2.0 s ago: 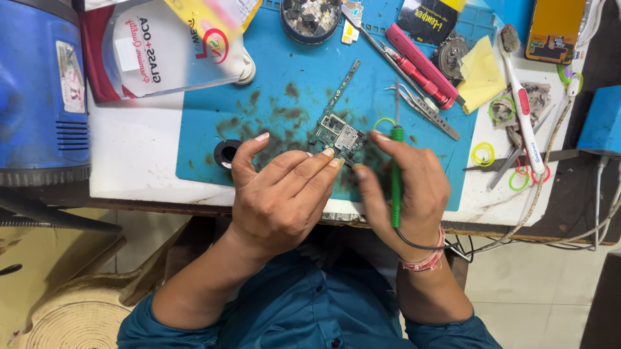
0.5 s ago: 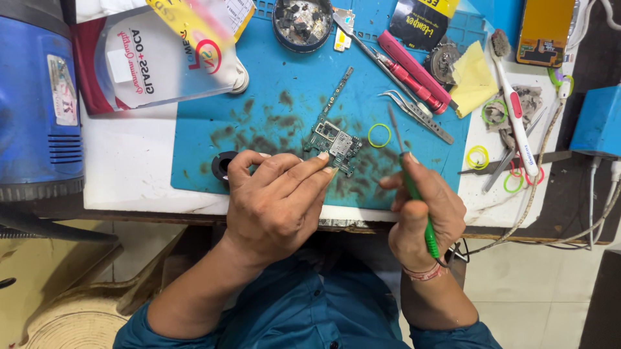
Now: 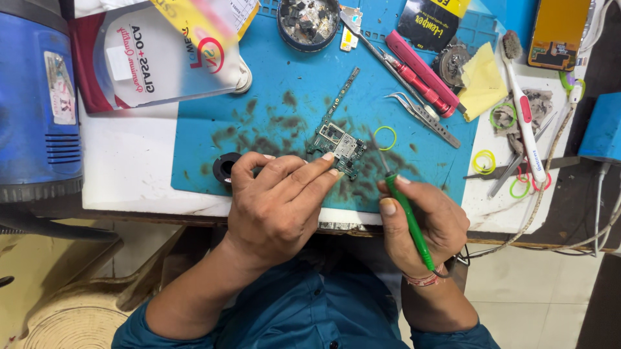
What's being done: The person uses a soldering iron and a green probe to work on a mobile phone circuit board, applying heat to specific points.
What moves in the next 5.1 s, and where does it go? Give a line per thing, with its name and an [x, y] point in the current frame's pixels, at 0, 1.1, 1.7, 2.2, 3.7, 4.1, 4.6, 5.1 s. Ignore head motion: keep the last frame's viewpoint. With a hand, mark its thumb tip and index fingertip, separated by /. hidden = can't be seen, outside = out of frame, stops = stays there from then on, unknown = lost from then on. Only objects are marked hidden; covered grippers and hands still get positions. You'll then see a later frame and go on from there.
green soldering iron: [403, 206] [399, 221] [395, 221] stops
right hand: [391, 196]/[403, 181] [385, 203]/[395, 199] [380, 202]/[391, 200] stops

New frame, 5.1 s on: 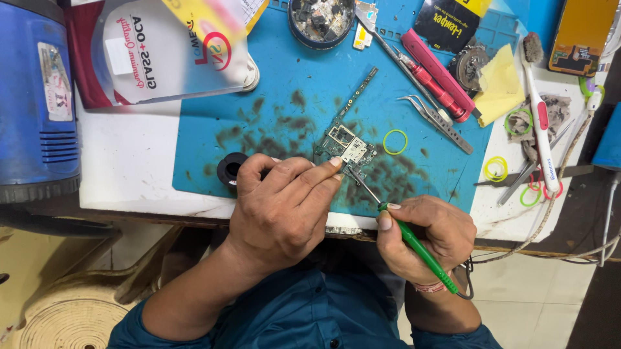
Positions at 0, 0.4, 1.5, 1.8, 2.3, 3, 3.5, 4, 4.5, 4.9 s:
left hand: [327, 187]/[337, 174] [327, 188]/[338, 173] [327, 192]/[337, 177] [332, 190]/[337, 176] [341, 191]/[337, 173] [337, 187]/[337, 173] [336, 187]/[334, 174] [336, 187]/[334, 174] [325, 185]/[334, 176] [322, 187]/[331, 180]

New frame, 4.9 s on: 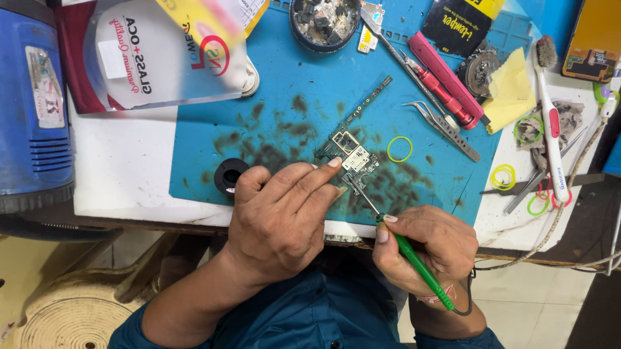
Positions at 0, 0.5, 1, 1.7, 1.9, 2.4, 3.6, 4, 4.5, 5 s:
green soldering iron: [400, 240] [407, 243] [417, 234] [417, 233] [415, 234] [416, 240] [413, 242] stops
black spool of red wire: [231, 177] [231, 177] [231, 177] [243, 171] stops
left hand: [323, 194]/[333, 186] [323, 195]/[336, 189] [331, 200]/[345, 183] [334, 207]/[349, 185] stops
right hand: [384, 221]/[395, 219] [392, 223]/[406, 219] [402, 217]/[413, 210] [401, 216]/[414, 208] [401, 218]/[415, 211] [403, 220]/[414, 216] [399, 221]/[410, 220] stops

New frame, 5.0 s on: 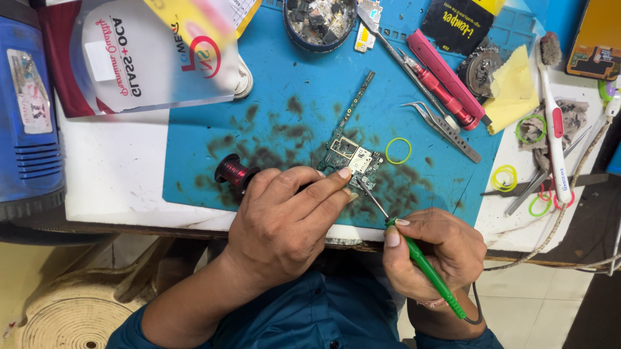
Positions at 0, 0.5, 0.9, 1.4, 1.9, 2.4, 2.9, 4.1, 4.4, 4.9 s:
green soldering iron: [408, 245] [411, 246] [411, 247] [417, 246] [417, 245] [424, 229] [410, 222] [519, 262] [505, 265] [440, 246]
black spool of red wire: [237, 174] [237, 174] [237, 174] [237, 174] [237, 174] [237, 174] [250, 174] [243, 172] stops
left hand: [330, 211]/[347, 187] [331, 211]/[347, 189] [331, 210]/[345, 190] [333, 213]/[348, 190] [331, 215]/[348, 190] [333, 222]/[355, 199] [346, 236]/[363, 214] [347, 200]/[350, 191] stops
right hand: [395, 225]/[406, 223] [397, 225]/[411, 224] [398, 226]/[409, 225] [403, 227]/[416, 220] [404, 226]/[415, 221] [402, 227]/[406, 205] [375, 217]/[389, 197] [513, 243]/[527, 243] [503, 245]/[508, 245] [424, 225]/[439, 222]

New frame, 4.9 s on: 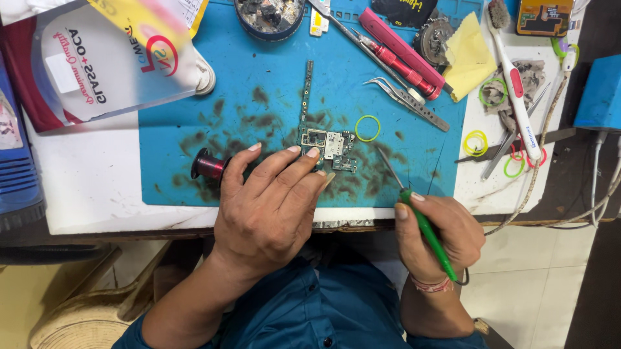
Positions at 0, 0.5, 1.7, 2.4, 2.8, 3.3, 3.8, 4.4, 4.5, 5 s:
green soldering iron: [420, 218] [421, 212] [396, 224] stops
left hand: [319, 184]/[321, 172] [320, 184]/[320, 173] [310, 193]/[321, 173] stops
right hand: [403, 201]/[416, 195] [406, 192]/[421, 187] [378, 205]/[395, 203] stops

